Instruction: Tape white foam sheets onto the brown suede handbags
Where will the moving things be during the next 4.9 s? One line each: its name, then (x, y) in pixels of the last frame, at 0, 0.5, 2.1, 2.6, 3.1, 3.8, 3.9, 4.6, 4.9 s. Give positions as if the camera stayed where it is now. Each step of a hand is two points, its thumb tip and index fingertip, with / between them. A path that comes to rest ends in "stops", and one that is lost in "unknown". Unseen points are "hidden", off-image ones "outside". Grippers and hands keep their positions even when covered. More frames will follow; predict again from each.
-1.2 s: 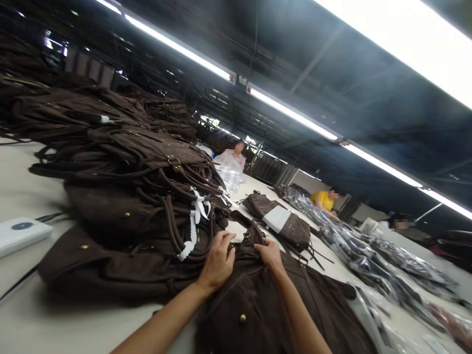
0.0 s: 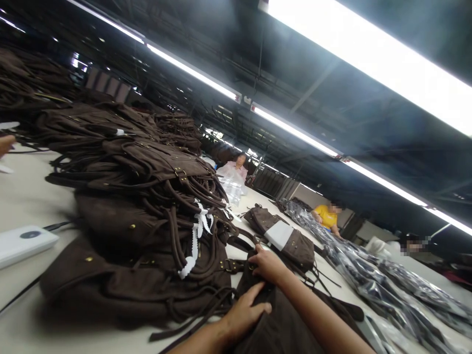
brown suede handbag: (294, 329) (293, 333) outside outside outside outside outside outside outside
right hand: (253, 276)/(251, 267) (253, 264)/(252, 265) (345, 347)/(338, 328) outside (245, 273)/(254, 269) (268, 276)/(260, 261) (267, 280)/(257, 265) (264, 281)/(250, 274) (260, 287)/(229, 272)

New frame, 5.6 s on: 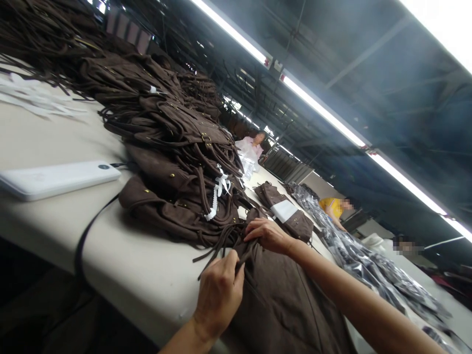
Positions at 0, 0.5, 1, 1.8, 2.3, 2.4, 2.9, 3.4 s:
brown suede handbag: (284, 305) (282, 302) (290, 304) (282, 306) (269, 298) (265, 300) (275, 302) (272, 300)
left hand: (237, 262)/(238, 268) (230, 264)/(237, 267) (248, 260)/(249, 269) (239, 246)/(239, 254) (224, 238)/(225, 239) (223, 233)/(224, 240) (228, 259)/(232, 259) (229, 262)/(221, 276)
right hand: (259, 236)/(244, 244) (265, 246)/(249, 249) (253, 241)/(252, 245) (256, 246)/(256, 251) unknown

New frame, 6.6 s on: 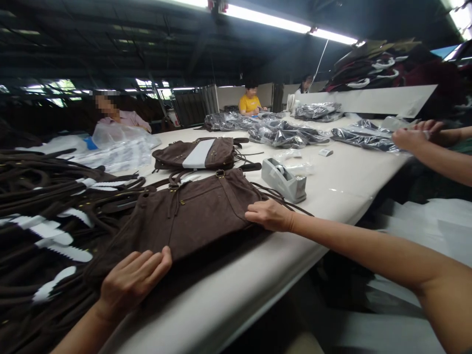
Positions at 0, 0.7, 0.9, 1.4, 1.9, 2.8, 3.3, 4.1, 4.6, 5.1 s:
brown suede handbag: (193, 228) (200, 222) (201, 219) (198, 224) (197, 246) (194, 250) (192, 251) (200, 245) (203, 240) (198, 243)
left hand: (161, 261)/(173, 256) (157, 258)/(177, 253) (153, 263)/(176, 252) (157, 284)/(174, 247) (94, 335)/(144, 299) (139, 326)/(176, 301) outside/(113, 330) (200, 223)/(199, 233) (212, 254)/(224, 234) (216, 257)/(229, 236)
right hand: (252, 216)/(249, 220) (259, 205)/(256, 210) (269, 216)/(255, 213) (267, 223)/(250, 210) (282, 233)/(255, 238) (248, 264)/(231, 259) (255, 265)/(233, 264) (253, 272)/(237, 267) (276, 266)/(265, 251) (287, 217)/(290, 226)

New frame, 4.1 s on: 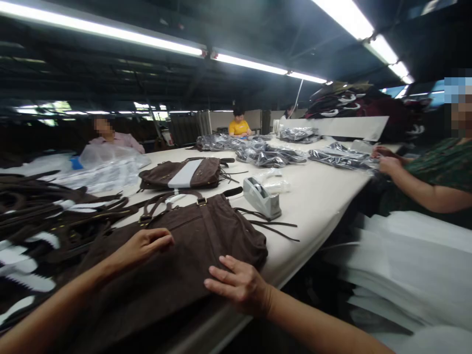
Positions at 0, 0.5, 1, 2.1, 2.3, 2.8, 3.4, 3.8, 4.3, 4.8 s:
brown suede handbag: (173, 265) (178, 260) (170, 262) (174, 258) (175, 256) (177, 252) (179, 248) (177, 246) (176, 252) (175, 261)
left hand: (176, 243)/(175, 253) (186, 275)/(199, 253) (189, 279)/(203, 255) (229, 238)/(229, 220) (225, 238)/(222, 218) (233, 237)/(228, 217) (228, 233)/(221, 213) (231, 237)/(230, 218) (233, 239)/(235, 219) (239, 241)/(234, 219)
right hand: (224, 292)/(207, 286) (240, 282)/(231, 267) (256, 234)/(260, 242) (256, 237)/(263, 235) (236, 231)/(249, 231) (246, 229)/(253, 232) (229, 221)/(230, 221) (230, 208)/(227, 216) (231, 216)/(233, 216) (251, 243)/(250, 226)

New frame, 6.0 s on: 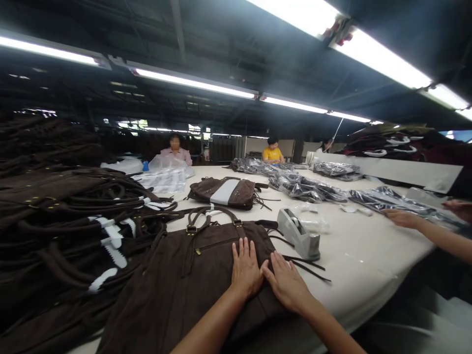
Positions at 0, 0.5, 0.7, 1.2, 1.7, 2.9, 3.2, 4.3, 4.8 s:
brown suede handbag: (205, 285) (209, 285) (215, 283) (213, 287) (204, 295) (207, 282) (203, 283) (190, 290) (194, 291)
left hand: (267, 259)/(253, 241) (240, 259)/(233, 242) (199, 284)/(194, 267) outside/(140, 322) (131, 327)/(131, 314) (107, 276)/(132, 259) (108, 272)/(137, 253) (153, 281)/(147, 297) (165, 285)/(161, 286)
right hand: (263, 267)/(269, 253) (267, 260)/(271, 243) (262, 271)/(259, 254) (264, 279)/(260, 257) (204, 264)/(186, 252) (149, 259)/(162, 244) (152, 258)/(164, 244) (171, 246)/(181, 231) (177, 241)/(182, 230)

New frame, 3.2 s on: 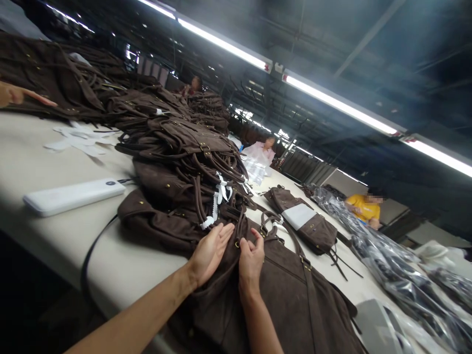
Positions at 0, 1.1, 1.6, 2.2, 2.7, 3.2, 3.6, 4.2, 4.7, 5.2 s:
brown suede handbag: (277, 307) (261, 299) (265, 305) (262, 309) (262, 309) (263, 309) (263, 313) (273, 322) (278, 331) (278, 329)
left hand: (221, 225)/(235, 223) (233, 255)/(227, 265) (240, 268)/(235, 264) (254, 235)/(250, 233) (264, 237)/(257, 245) (262, 236)/(258, 239) (246, 230)/(246, 225) (233, 231)/(237, 232) (219, 271)/(209, 286) (207, 293)/(209, 299)
right hand: (243, 238)/(250, 231) (259, 240)/(267, 231) (267, 241)/(270, 232) (265, 240)/(263, 233) (262, 240)/(262, 233) (261, 239)/(261, 232) (258, 241)/(257, 233) (237, 248)/(248, 224) (234, 246)/(236, 226) (237, 239)/(240, 225)

